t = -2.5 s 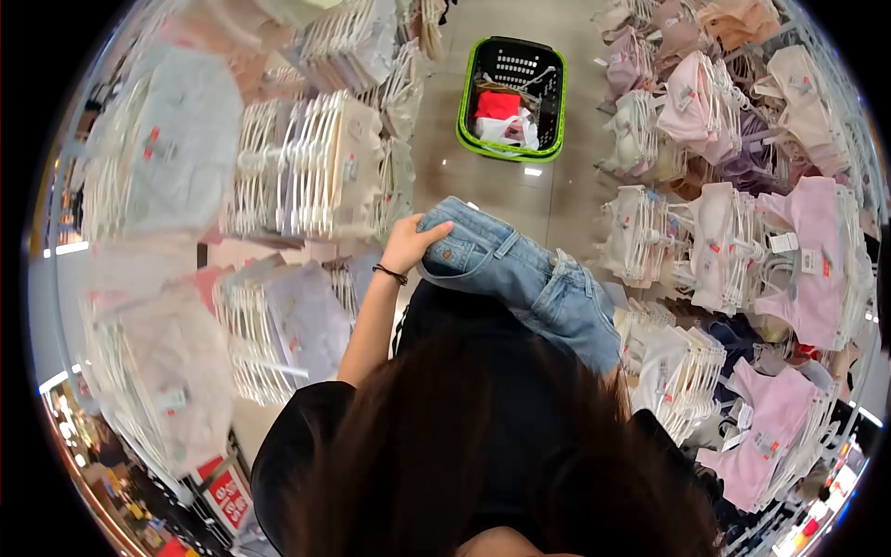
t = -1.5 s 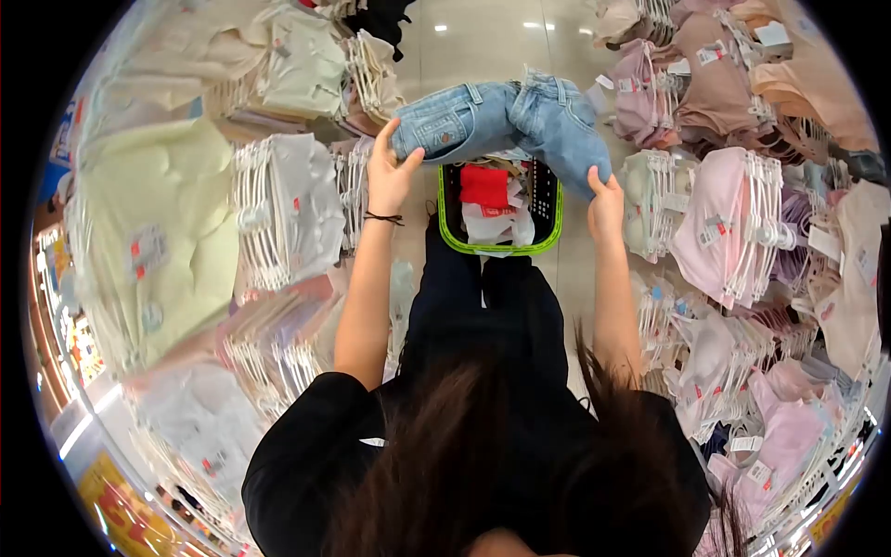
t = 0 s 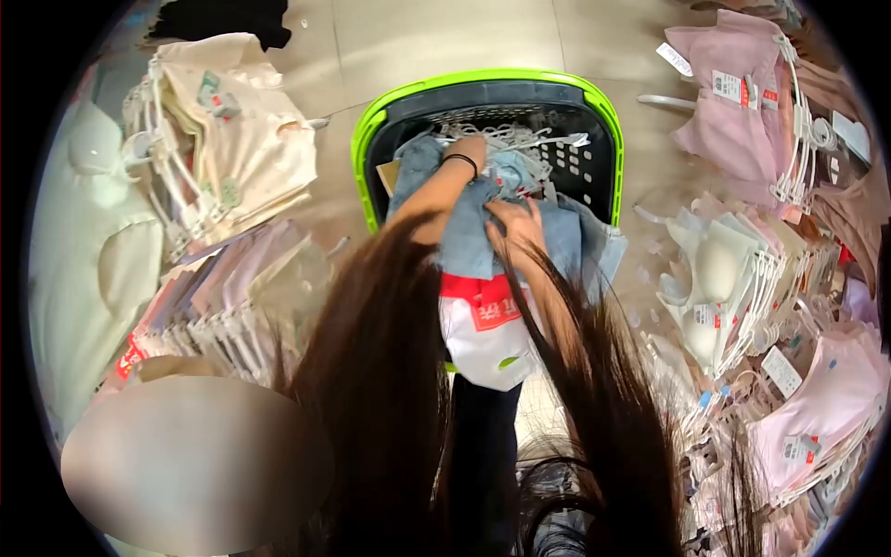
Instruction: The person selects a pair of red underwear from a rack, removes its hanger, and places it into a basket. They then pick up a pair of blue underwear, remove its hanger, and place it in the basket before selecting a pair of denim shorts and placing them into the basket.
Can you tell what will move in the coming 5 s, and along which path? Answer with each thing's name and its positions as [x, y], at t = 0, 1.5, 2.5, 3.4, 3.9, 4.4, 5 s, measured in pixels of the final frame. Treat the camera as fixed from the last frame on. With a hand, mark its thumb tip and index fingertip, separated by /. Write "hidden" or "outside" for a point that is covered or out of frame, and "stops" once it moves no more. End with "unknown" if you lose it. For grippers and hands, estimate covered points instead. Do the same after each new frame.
blue denim shorts: [487, 223] [499, 292] stops
light blue underwear on a white hanger: [507, 170] [508, 196] [497, 195] [478, 225] [503, 245] [598, 393] hidden
left hand: [477, 152]/[477, 144] [482, 204]/[491, 193] [494, 235]/[492, 202] [459, 246]/[479, 229] [479, 281]/[490, 247] [462, 446]/[393, 398] outside
right hand: [492, 225]/[491, 203] [544, 200]/[541, 203] [521, 211]/[522, 192] [543, 191]/[541, 189] [543, 247]/[523, 251] [624, 430]/[605, 410] unknown

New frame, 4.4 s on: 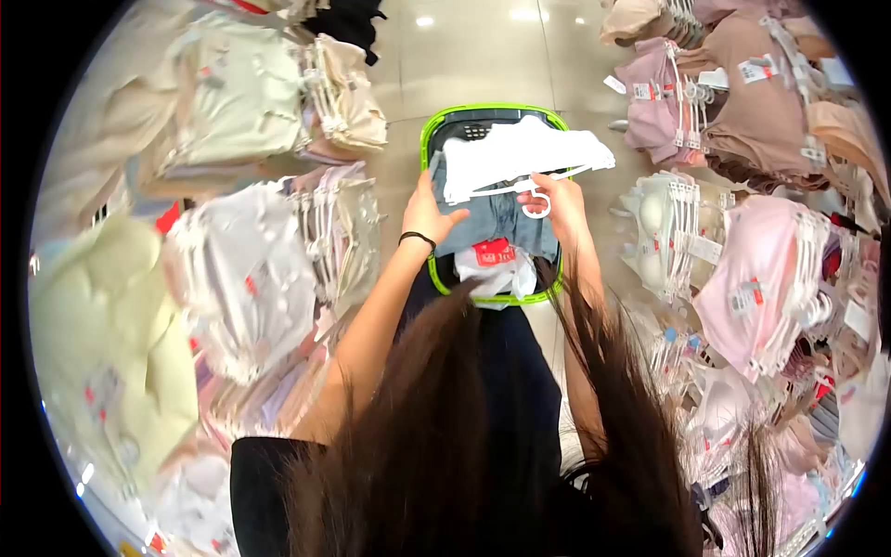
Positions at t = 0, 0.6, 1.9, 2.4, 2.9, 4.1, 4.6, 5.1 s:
light blue underwear on a white hanger: [518, 153] [497, 457] outside outside outside outside outside outside
left hand: [462, 211]/[436, 171] [435, 482]/[439, 454] outside/[424, 552] outside outside outside outside outside
right hand: [536, 174]/[529, 177] [685, 322]/[662, 308] unknown

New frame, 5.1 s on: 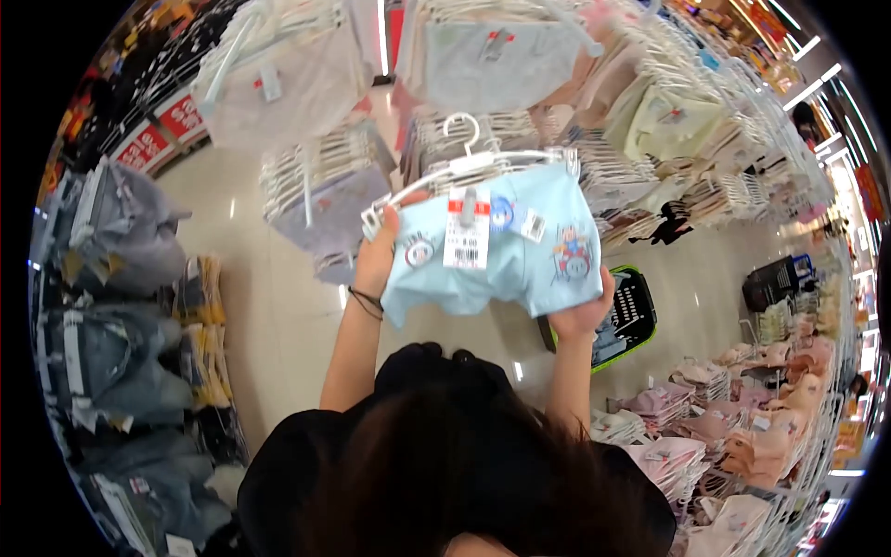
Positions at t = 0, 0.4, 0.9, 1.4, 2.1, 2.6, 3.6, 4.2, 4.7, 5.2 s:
light blue underwear on a white hanger: [494, 244] [504, 241] [481, 287] [323, 332] [149, 300] [146, 154] [253, 28] outside outside outside
left hand: [389, 205]/[422, 200] [380, 212]/[420, 197] [358, 283]/[395, 262] [236, 358]/[265, 334] [137, 329]/[142, 321] [125, 188]/[129, 186] [239, 28]/[244, 29] outside outside outside
right hand: [607, 270]/[577, 240] [620, 242]/[584, 214] [589, 236]/[547, 235] [381, 242]/[356, 247] [164, 233]/[164, 244] [182, 107]/[175, 117] [282, 19]/[281, 23] outside outside outside

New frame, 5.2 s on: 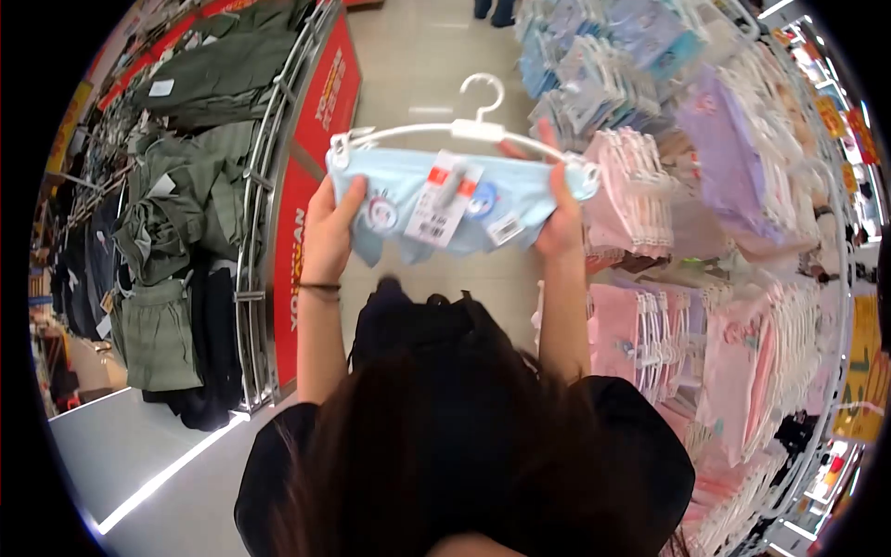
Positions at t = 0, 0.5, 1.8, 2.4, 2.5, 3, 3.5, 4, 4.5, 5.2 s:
light blue underwear on a white hanger: [452, 202] [451, 85] [489, 13] [535, 19] [534, 31] [506, 40] [530, 76] [576, 102] [592, 102] [586, 96]
left hand: [359, 178]/[366, 162] [373, 12]/[387, 17] outside outside outside outside [548, 19]/[553, 18] [587, 44]/[590, 45] [598, 45]/[601, 47] [600, 41]/[602, 40]
right hand: [566, 162]/[542, 126] [530, 16]/[499, 20] outside outside [562, 3]/[561, 7] [525, 3]/[529, 15] [546, 53]/[553, 60] [597, 90]/[605, 106] [616, 92]/[623, 111] [610, 87]/[605, 102]

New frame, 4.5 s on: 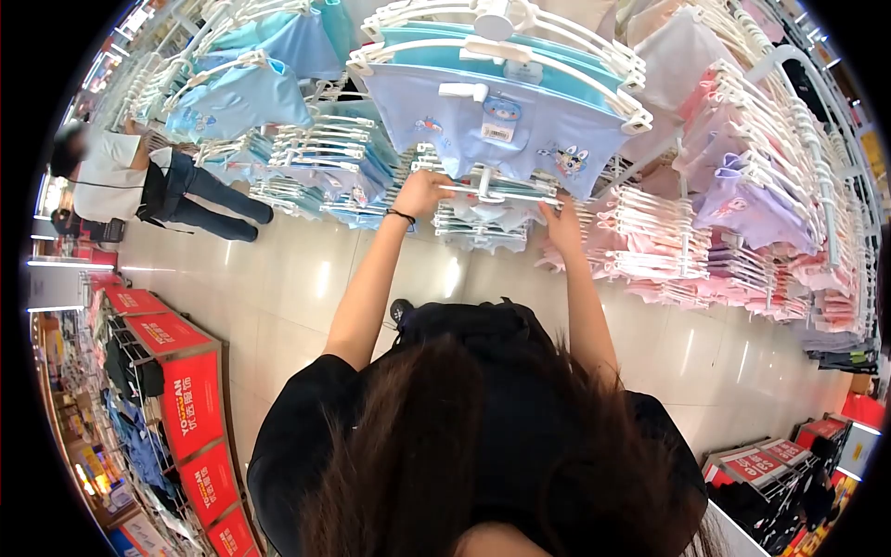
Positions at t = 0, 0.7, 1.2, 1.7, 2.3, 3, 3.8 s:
left hand: [452, 196]/[448, 186] [448, 192]/[445, 186] [410, 215]/[410, 200] [493, 333]/[497, 337] [658, 432]/[657, 432] [767, 396]/[765, 395] [826, 350]/[824, 350]
right hand: [539, 202]/[557, 196] [532, 209]/[545, 221] [535, 261]/[537, 258] [522, 345]/[522, 342] [654, 449]/[653, 443] [747, 421]/[744, 417] [817, 375]/[815, 373]

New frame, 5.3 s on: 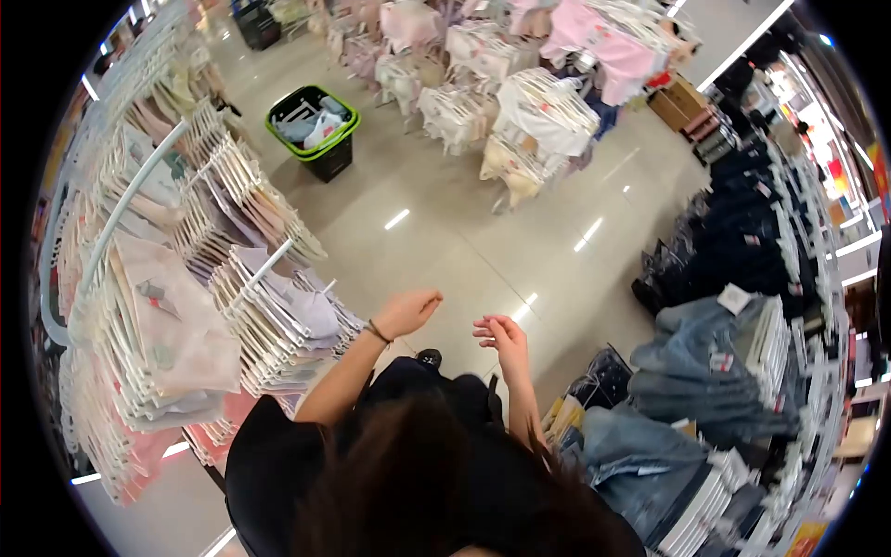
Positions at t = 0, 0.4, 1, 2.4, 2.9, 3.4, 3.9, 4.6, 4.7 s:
blue denim shorts: [306, 124] [306, 124] [306, 124] [304, 118] [302, 110] [288, 70] [266, 20] [264, 39] [266, 31]
left hand: [437, 304]/[439, 299] [466, 196]/[466, 195] [410, 108]/[411, 111] [280, 120]/[275, 123] [288, 101]/[284, 104] [275, 58]/[272, 59] [245, 15]/[247, 13] [221, 15]/[230, 5] [222, 19]/[231, 10]
right hand: [495, 321]/[486, 318] [509, 213]/[501, 215] [437, 89]/[433, 93] [298, 92]/[297, 95] [308, 96]/[308, 100] [324, 66]/[323, 70] [330, 51]/[329, 55] [308, 24]/[300, 34] [311, 10]/[302, 15]

